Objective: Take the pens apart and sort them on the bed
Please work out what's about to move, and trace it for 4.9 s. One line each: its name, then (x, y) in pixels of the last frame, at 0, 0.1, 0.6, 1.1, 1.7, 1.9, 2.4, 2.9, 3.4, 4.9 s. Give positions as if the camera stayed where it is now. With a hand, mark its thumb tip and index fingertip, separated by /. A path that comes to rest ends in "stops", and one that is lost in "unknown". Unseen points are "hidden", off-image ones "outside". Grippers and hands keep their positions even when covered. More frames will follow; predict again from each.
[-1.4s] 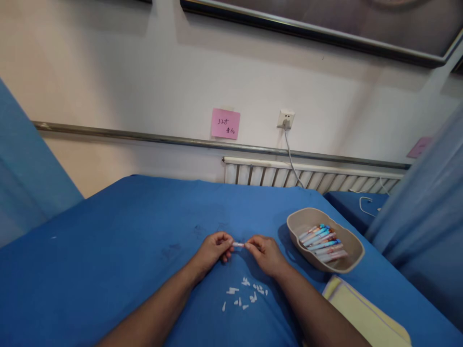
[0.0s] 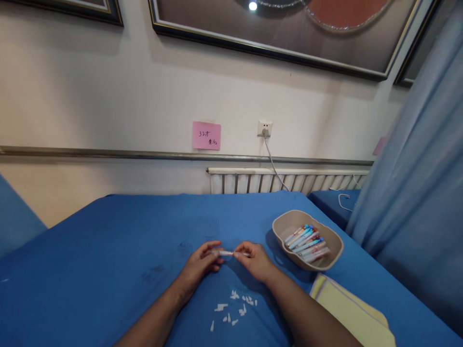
white patterned pen: (228, 254) (228, 254) (230, 248) (306, 234) hidden hidden hidden hidden hidden hidden
left hand: (221, 253)/(221, 249) (221, 251)/(220, 254) (223, 258)/(222, 247) (222, 253)/(221, 249) (216, 260)/(218, 256) (215, 260)/(218, 257) (215, 264)/(219, 258) (192, 219)/(134, 180) (186, 202)/(135, 174) (246, 232)/(242, 219)
right hand: (234, 255)/(234, 257) (234, 255)/(235, 256) (241, 239)/(241, 245) (311, 217)/(315, 230) (312, 247)/(307, 240) (292, 287)/(282, 278) (290, 301)/(274, 278) (295, 203)/(351, 171) (275, 202)/(297, 181) unknown

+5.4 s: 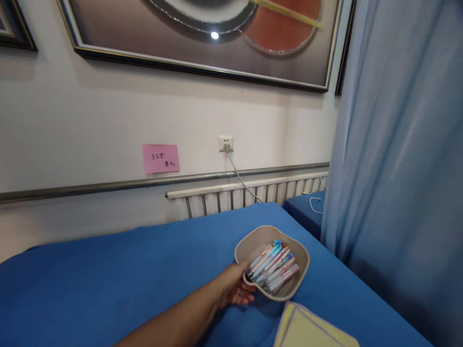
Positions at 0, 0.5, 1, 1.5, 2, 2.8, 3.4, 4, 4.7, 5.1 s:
beige plastic basin: (272, 263) (207, 270) (174, 289) (170, 286) (154, 271) (192, 266) (282, 252) (280, 257) stops
bunch of pastel pens: (273, 267) (207, 268) (153, 328) (167, 336) (171, 339) outside (189, 332) (189, 330) (182, 338) (184, 336)
left hand: (255, 268)/(258, 284) (179, 281)/(183, 283) (130, 312)/(145, 280) (135, 312)/(140, 277) (117, 298)/(125, 278) (171, 313)/(182, 302) (164, 317)/(169, 295) (154, 318)/(160, 301) (152, 307)/(158, 290) (170, 276)/(178, 268)
right hand: (165, 336)/(142, 342) outside (173, 335)/(166, 289) outside/(170, 305) outside/(171, 306) (218, 288)/(219, 273) (305, 260)/(306, 265) (252, 309)/(247, 300) (218, 267)/(217, 264) (215, 258)/(212, 257)

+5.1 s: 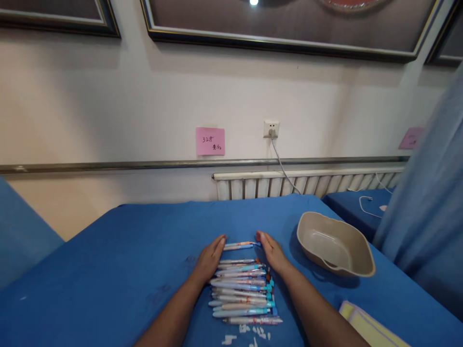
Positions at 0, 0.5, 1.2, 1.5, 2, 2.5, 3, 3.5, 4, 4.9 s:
pen with light blue barrel: (239, 245) (239, 243) (238, 246) (238, 243) (235, 242) (234, 242) (230, 237) (222, 233) stops
left hand: (224, 241)/(228, 236) (228, 250)/(230, 247) (233, 251)/(236, 248) (232, 244)/(233, 243) (234, 250)/(237, 240) (233, 249)/(234, 247) (227, 242)/(228, 244) (223, 239)/(223, 236) (231, 252)/(236, 249) (233, 246)/(235, 244)
right hand: (262, 234)/(256, 232) (257, 246)/(253, 238) (247, 250)/(244, 247) (248, 247)/(244, 249) (249, 247)/(246, 248) (250, 247)/(246, 248) (258, 237)/(257, 242) (262, 235)/(262, 237) (256, 245)/(249, 243) (249, 242)/(248, 247)

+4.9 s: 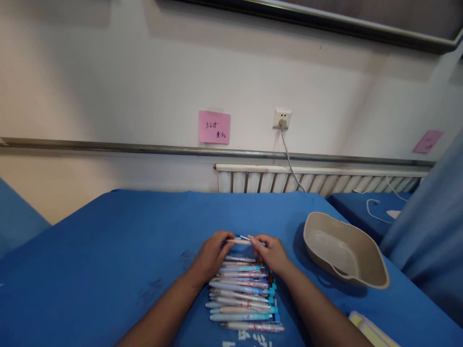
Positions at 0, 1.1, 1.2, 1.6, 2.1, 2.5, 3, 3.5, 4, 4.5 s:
peach pen with blue top: (242, 242) (240, 241) (239, 239) (238, 245) (237, 243) (226, 236) (233, 254) stops
pale lavender pen: (239, 259) (239, 259) (239, 259) (239, 259) (239, 259) (239, 259) (239, 259) (239, 261) (240, 249) (242, 244)
left hand: (234, 244)/(236, 241) (226, 234)/(228, 239) (225, 234)/(225, 239) (232, 243)/(233, 241) (229, 241)/(229, 239) (225, 236)/(223, 233) (227, 249)/(231, 248) (228, 265)/(231, 264) (234, 254)/(238, 247) (234, 243)/(234, 253)
right hand: (251, 240)/(249, 245) (255, 239)/(254, 240) (258, 235)/(258, 237) (251, 240)/(249, 239) (251, 240)/(249, 236) (261, 235)/(259, 234) (253, 252)/(249, 250) (253, 247)/(250, 251) (249, 245)/(248, 251) (252, 242)/(250, 245)

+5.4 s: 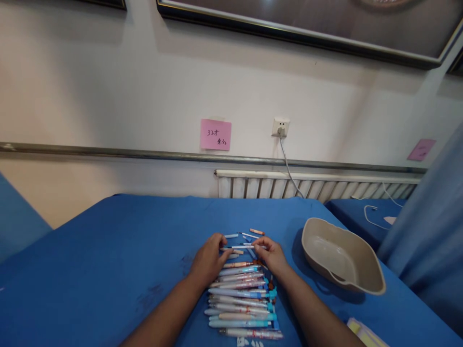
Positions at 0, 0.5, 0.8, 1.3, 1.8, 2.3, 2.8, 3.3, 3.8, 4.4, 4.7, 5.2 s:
pale lavender pen: (238, 248) (233, 250) (232, 255) (235, 253) stops
peach pen with brown top: (240, 265) (240, 265) (240, 265) (243, 263) (240, 265) (240, 257) (241, 250) (239, 250) (241, 251) (239, 251) (239, 253) (223, 245)
left hand: (231, 251)/(228, 247) (227, 251)/(229, 254) (229, 256)/(229, 253) (231, 264)/(231, 265) (232, 266)/(233, 267) (238, 260)/(238, 257) (234, 252)/(235, 257) (234, 253)/(234, 249) (232, 248)/(230, 256) (236, 252)/(237, 251) (239, 258)/(242, 247) (224, 246)/(223, 249)
right hand: (255, 246)/(253, 248) (259, 243)/(258, 242) (256, 256)/(253, 247) (255, 250)/(252, 252) (246, 259)/(240, 257) (247, 256)/(242, 260) (251, 251)/(248, 252) (252, 252)/(248, 253) (252, 252)/(249, 252) (249, 254)/(247, 256) (249, 255)/(247, 256) (258, 251)/(257, 252)

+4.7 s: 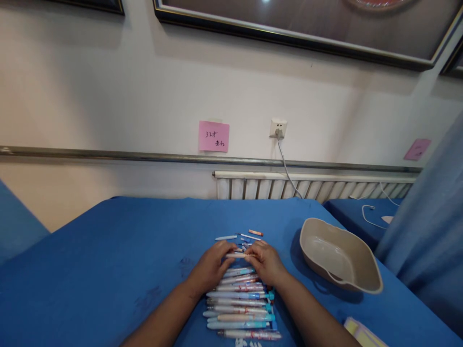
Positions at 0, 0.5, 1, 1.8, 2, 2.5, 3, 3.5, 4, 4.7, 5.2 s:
peach pen with brown top: (237, 254) (221, 247) (231, 265) (231, 265) (231, 265) (231, 265) hidden hidden hidden hidden hidden
left hand: (237, 259)/(240, 249) (222, 247)/(222, 250) (229, 252)/(230, 259) (237, 260)/(240, 258) (232, 254)/(231, 260) (229, 266)/(229, 256) (229, 259)/(227, 257) (229, 259)/(230, 259) (237, 255)/(238, 257) (233, 257)/(238, 245) (232, 254)/(236, 243)
right hand: (247, 257)/(245, 257) (257, 252)/(256, 253) (250, 256)/(247, 257) (245, 259)/(243, 257) (247, 258)/(244, 257) (255, 264)/(254, 250) (254, 255)/(253, 249) (250, 261)/(247, 257) (245, 258)/(240, 256) (247, 259)/(244, 258) (246, 261)/(244, 259)

